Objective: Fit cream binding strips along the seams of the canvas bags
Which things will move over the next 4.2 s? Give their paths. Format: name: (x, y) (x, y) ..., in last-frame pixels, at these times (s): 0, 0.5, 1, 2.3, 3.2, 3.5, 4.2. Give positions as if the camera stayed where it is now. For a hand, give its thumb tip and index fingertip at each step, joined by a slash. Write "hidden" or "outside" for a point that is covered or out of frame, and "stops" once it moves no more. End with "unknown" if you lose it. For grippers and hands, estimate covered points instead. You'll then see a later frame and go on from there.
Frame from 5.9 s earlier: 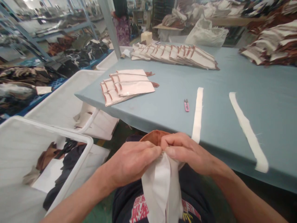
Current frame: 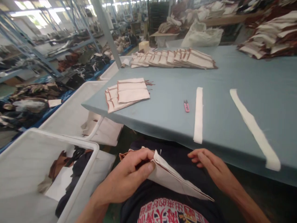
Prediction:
cream canvas bag with brown lining: (169, 177) (175, 160) (175, 155) (185, 181) (165, 154) (160, 150) (169, 159)
left hand: (155, 162)/(159, 170) (150, 161)/(150, 147) (176, 154)/(173, 160) (186, 154)/(174, 164) (162, 134)/(160, 147) (157, 125)/(157, 140) (170, 134)/(164, 145)
right hand: (193, 156)/(188, 159) (195, 166)/(195, 169) (194, 159)/(194, 167) (181, 154)/(186, 159) (166, 138)/(169, 146) (160, 133)/(166, 144) (169, 150)/(172, 147)

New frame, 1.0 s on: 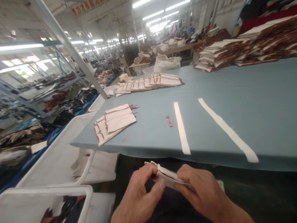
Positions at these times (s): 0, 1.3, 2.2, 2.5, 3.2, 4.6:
cream canvas bag with brown lining: (168, 177) (182, 205) (157, 180) (151, 177) (161, 184) (165, 194)
left hand: (164, 178)/(163, 185) (169, 176)/(165, 189) (147, 161)/(149, 175) (138, 156)/(143, 169) (151, 160)/(151, 171) (147, 184)/(146, 198)
right hand: (177, 179)/(181, 187) (167, 176)/(172, 180) (151, 165)/(157, 171) (142, 163)/(152, 170) (156, 175)/(159, 171) (171, 208)/(175, 215)

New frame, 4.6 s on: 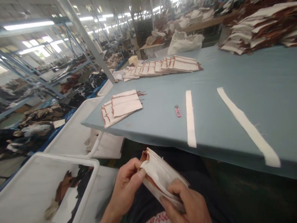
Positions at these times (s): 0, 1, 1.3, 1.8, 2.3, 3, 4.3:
cream canvas bag with brown lining: (161, 178) (179, 168) (183, 167) stops
left hand: (144, 168)/(142, 180) (178, 143)/(181, 137) (184, 142)/(191, 136) (184, 144)/(189, 135) (185, 144)/(190, 137) (184, 139)/(187, 133) (181, 150)/(190, 142)
right hand: (165, 192)/(169, 198) (193, 141)/(191, 140) (195, 137)/(195, 141) (192, 132)/(194, 131) (192, 130)/(192, 127) (194, 131)/(194, 129) unknown

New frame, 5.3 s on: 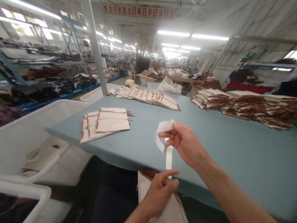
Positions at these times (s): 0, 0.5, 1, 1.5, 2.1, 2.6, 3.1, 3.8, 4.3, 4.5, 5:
cream canvas bag with brown lining: (160, 204) (162, 218) outside outside outside (150, 206) (154, 190) (147, 191) (143, 190) stops
cream binding strip: (160, 128) (167, 183) (155, 184) (151, 178) (142, 207) (161, 184) (161, 178) (157, 176) (155, 172) (156, 173) (156, 175)
left hand: (179, 180)/(178, 172) (154, 168)/(159, 164) (163, 190)/(166, 204) (157, 199)/(160, 215) (123, 218)/outside (144, 187)/(143, 199) (152, 175)/(155, 189) (143, 173)/(149, 179) (141, 169)/(143, 180) (142, 170)/(143, 181) (146, 173)/(146, 180)
right hand: (168, 121)/(166, 128) (186, 193)/(180, 200) (165, 179)/(158, 186) (148, 175)/(148, 192) (140, 200)/(143, 220) (158, 180)/(159, 193) (160, 173)/(159, 182) (151, 168)/(151, 175) (149, 165)/(149, 174) (150, 166)/(150, 173) (149, 168)/(150, 176)

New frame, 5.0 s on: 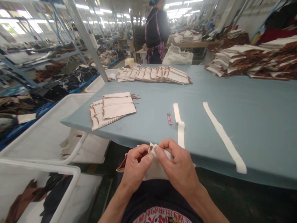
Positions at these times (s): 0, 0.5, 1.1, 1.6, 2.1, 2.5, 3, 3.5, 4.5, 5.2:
cream canvas bag with brown lining: (155, 169) (157, 173) (146, 206) (143, 214) (144, 213) (149, 215) (153, 209) (161, 202) (174, 198) (169, 199)
cream binding strip: (166, 154) (157, 162) (159, 193) (159, 212) (155, 212) (160, 218) (165, 215) (163, 206) (151, 205) (144, 215)
left hand: (154, 153)/(155, 159) (150, 159)/(150, 170) (142, 167)/(140, 175) (138, 178)/(140, 183) (139, 183)/(153, 179) (139, 182)/(147, 175) (148, 180)/(141, 185) (166, 167)/(144, 179) (155, 168)/(140, 181) (163, 170)/(152, 181)
right hand: (157, 148)/(159, 155) (154, 150)/(158, 158) (151, 148)/(150, 150) (145, 176)/(158, 180) (147, 174)/(159, 177) (151, 183)/(163, 184) (157, 178)/(164, 188) (161, 173)/(176, 180) (186, 179)/(201, 180) (188, 185)/(194, 182)

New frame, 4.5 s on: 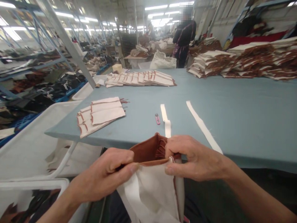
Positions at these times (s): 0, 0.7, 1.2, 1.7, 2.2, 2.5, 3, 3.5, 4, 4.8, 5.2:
cream canvas bag with brown lining: (153, 186) (146, 185) (147, 193) (147, 195) (150, 197) (147, 197) (140, 200) (135, 207) (137, 209) (151, 205) (151, 205)
cream binding strip: (133, 195) (125, 202) (128, 207) (131, 203) (134, 207) (131, 209) (122, 212) outside (119, 222) outside (130, 218)
left hand: (137, 163)/(124, 176) (140, 161)/(135, 174) (154, 169)/(151, 177) (148, 162)/(145, 177) (157, 168)/(148, 176) (151, 167)/(148, 178) (143, 167)/(140, 177) (141, 178)/(133, 186) (133, 169)/(134, 176) (137, 175)/(145, 179) (143, 167)/(136, 176)
right hand: (164, 168)/(176, 168) (157, 168)/(169, 168) (149, 178)/(161, 167) (153, 170)/(160, 170) (153, 162)/(162, 167) (155, 168)/(161, 171) (153, 159)/(155, 169) (151, 169)/(151, 176) (146, 165)/(150, 173) (148, 174)/(152, 173) (154, 171)/(156, 176)

